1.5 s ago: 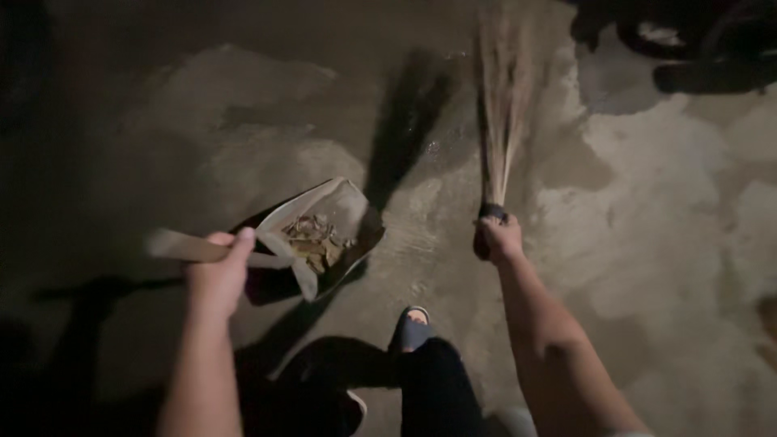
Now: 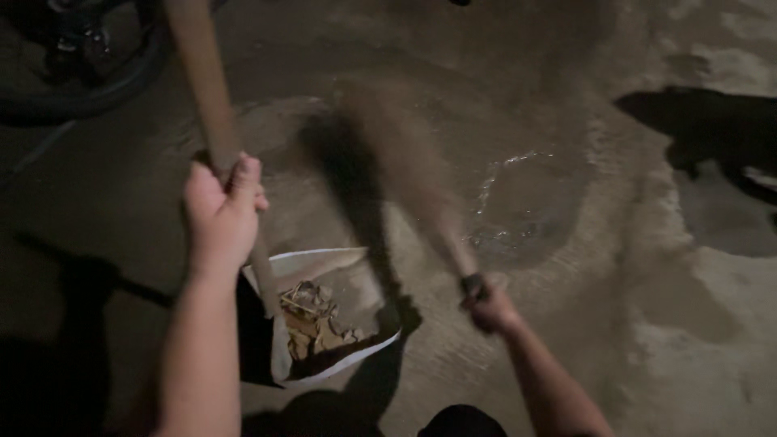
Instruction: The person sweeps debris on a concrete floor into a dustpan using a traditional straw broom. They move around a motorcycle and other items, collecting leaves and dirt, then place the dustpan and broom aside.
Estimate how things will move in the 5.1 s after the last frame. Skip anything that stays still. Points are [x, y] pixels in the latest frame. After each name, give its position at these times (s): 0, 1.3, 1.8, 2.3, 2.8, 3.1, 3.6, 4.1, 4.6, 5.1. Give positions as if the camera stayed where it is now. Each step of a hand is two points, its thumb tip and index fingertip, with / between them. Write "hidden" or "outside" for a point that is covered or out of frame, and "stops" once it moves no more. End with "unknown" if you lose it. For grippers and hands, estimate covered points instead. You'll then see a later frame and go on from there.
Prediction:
straw stick broom: [425, 200] [367, 214] [371, 217] [438, 159] [481, 122] [293, 140] [181, 77] [318, 166] [387, 228] [388, 321]
dustpan with wooden handle: [318, 310] [325, 308] [317, 297] [217, 259] [165, 155] [171, 132] [173, 162] [190, 181] [182, 170] [259, 221]
left hand: [252, 157]/[245, 164] [268, 180]/[267, 183] [279, 181]/[271, 186] [88, 200]/[96, 211] [40, 160]/[30, 181] [97, 141]/[89, 163] [138, 171]/[123, 199] [126, 173]/[132, 187] [100, 145]/[110, 167] [195, 182]/[187, 194]
right hand: [461, 306]/[465, 288] [412, 293]/[420, 288] [410, 297]/[418, 289] [440, 272]/[450, 261] [439, 176]/[452, 180] [326, 191]/[325, 176] [254, 151]/[266, 149] [324, 268]/[350, 251] [340, 299]/[361, 304] [350, 374]/[359, 376]

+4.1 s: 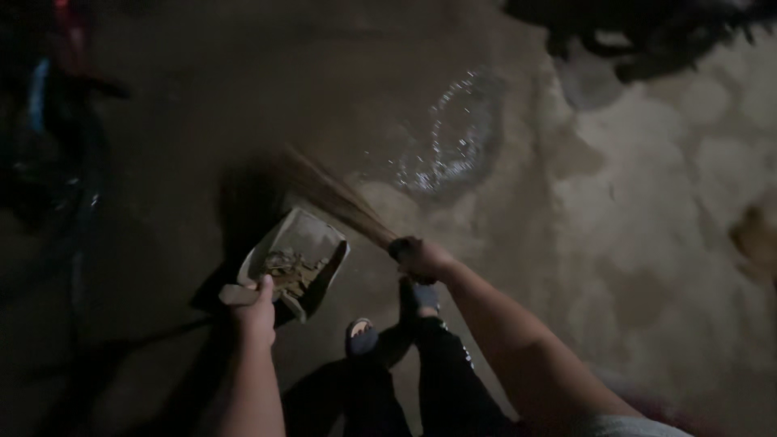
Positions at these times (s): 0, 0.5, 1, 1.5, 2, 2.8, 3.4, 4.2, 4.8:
straw stick broom: [358, 212] [425, 239] [434, 276] [535, 406] [518, 400] outside outside outside outside
dustpan with wooden handle: [294, 261] [297, 262] [342, 261] [468, 368] [473, 371] outside outside outside outside
left hand: [267, 279]/[261, 281] [255, 276]/[255, 281] [299, 261]/[295, 268] [459, 331]/[449, 332] [476, 340]/[462, 337] [527, 432]/[513, 429] outside outside outside
right hand: [400, 272]/[402, 253] [425, 287]/[428, 280] [431, 310]/[432, 307] [507, 423]/[497, 415] [495, 429]/[487, 422] outside outside outside outside

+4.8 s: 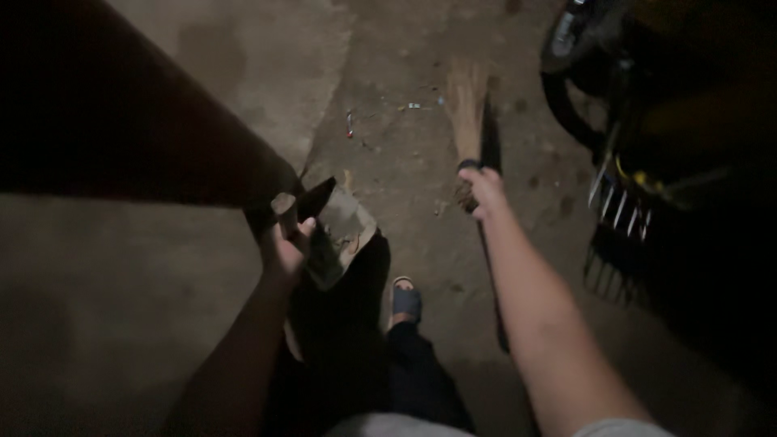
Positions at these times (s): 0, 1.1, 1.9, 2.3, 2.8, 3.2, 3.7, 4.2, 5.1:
straw stick broom: [467, 131] [403, 177] [459, 153] [448, 195] [396, 233] [420, 228] [436, 258] [406, 321] [530, 218]
dustpan with wooden handle: [330, 235] [352, 263] [361, 264] [358, 270] [347, 284] [344, 306] [333, 321] [342, 336] [413, 263]
left hand: [312, 221]/[300, 216] [331, 245]/[328, 254] [341, 240]/[336, 247] [334, 248]/[327, 251] [320, 271]/[310, 275] [319, 282]/[313, 282] [303, 324]/[301, 324] [323, 313]/[318, 325] [392, 255]/[383, 260]
right hand: [461, 172]/[467, 170] [440, 214]/[438, 201] [506, 208]/[509, 180] [496, 240]/[489, 215] [430, 268]/[425, 251] [469, 272]/[460, 248] [476, 310]/[476, 281] [460, 361]/[455, 327] [541, 266]/[539, 251]

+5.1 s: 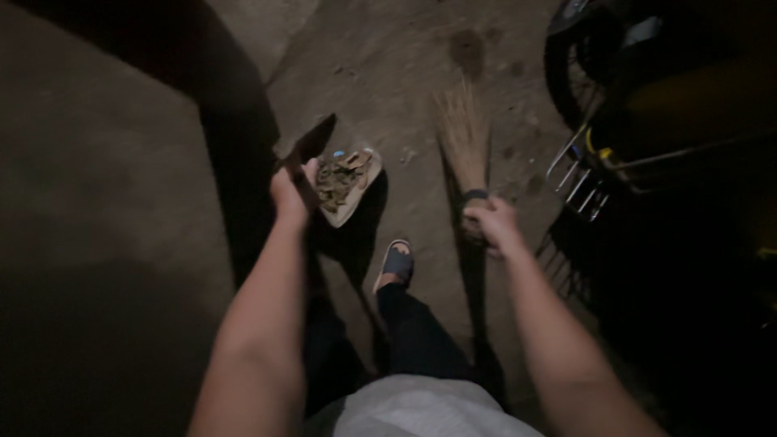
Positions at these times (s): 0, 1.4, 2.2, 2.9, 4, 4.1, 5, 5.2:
straw stick broom: [469, 160] [428, 87] [385, 78] outside outside outside outside outside
dustpan with wooden handle: [336, 180] [332, 93] [313, 94] [351, 0] outside outside outside outside
left hand: [313, 164]/[304, 169] [309, 64]/[311, 71] [298, 52]/[293, 63] outside outside outside outside outside
right hand: [466, 210]/[472, 200] [435, 133]/[442, 129] [456, 122]/[455, 109] [529, 6]/[531, 8] outside outside outside outside

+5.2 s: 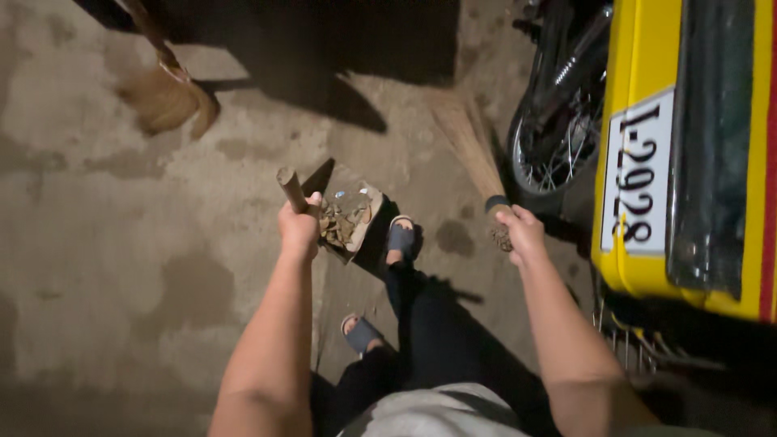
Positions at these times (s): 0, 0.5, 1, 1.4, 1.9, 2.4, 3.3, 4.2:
straw stick broom: [477, 164] [500, 141] [482, 64] [439, 99] [431, 99] [412, 103] [456, 102] [354, 94]
dustpan with wooden handle: [341, 212] [362, 131] [372, 112] [370, 107] [369, 109] [361, 109] [370, 127] [278, 183]
left hand: [318, 195]/[315, 203] [347, 118]/[344, 124] [371, 88]/[362, 95] [368, 86]/[359, 94] [367, 87]/[359, 94] [359, 96]/[352, 100] [368, 126]/[354, 126] [249, 176]/[246, 184]
right hand: [500, 215]/[510, 205] [498, 142]/[497, 146] [505, 103]/[507, 103] [476, 144]/[479, 138] [491, 130]/[491, 125] [452, 137]/[454, 130] [504, 139]/[505, 133] [379, 129]/[384, 129]

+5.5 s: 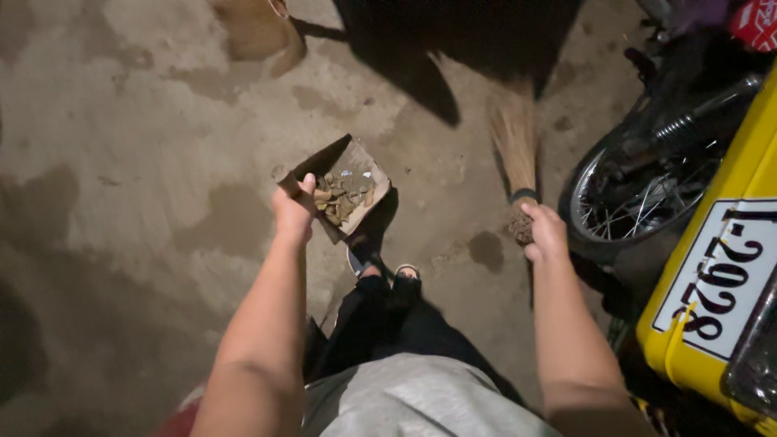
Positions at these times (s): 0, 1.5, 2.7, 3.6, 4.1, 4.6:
straw stick broom: [517, 158] [384, 241] [409, 167] [327, 233] [358, 240] [432, 179]
dustpan with wooden handle: [342, 191] [326, 249] [284, 259] [284, 265] [285, 262] [319, 223]
left hand: [311, 175]/[307, 184] [315, 206]/[307, 212] [259, 244]/[256, 249] [260, 232]/[257, 238] [279, 219]/[276, 225] [307, 190]/[299, 197]
right hand: [525, 204]/[525, 203] [440, 268]/[437, 254] [437, 214]/[447, 204] [382, 253]/[381, 240] [399, 274]/[403, 257] [485, 246]/[492, 219]

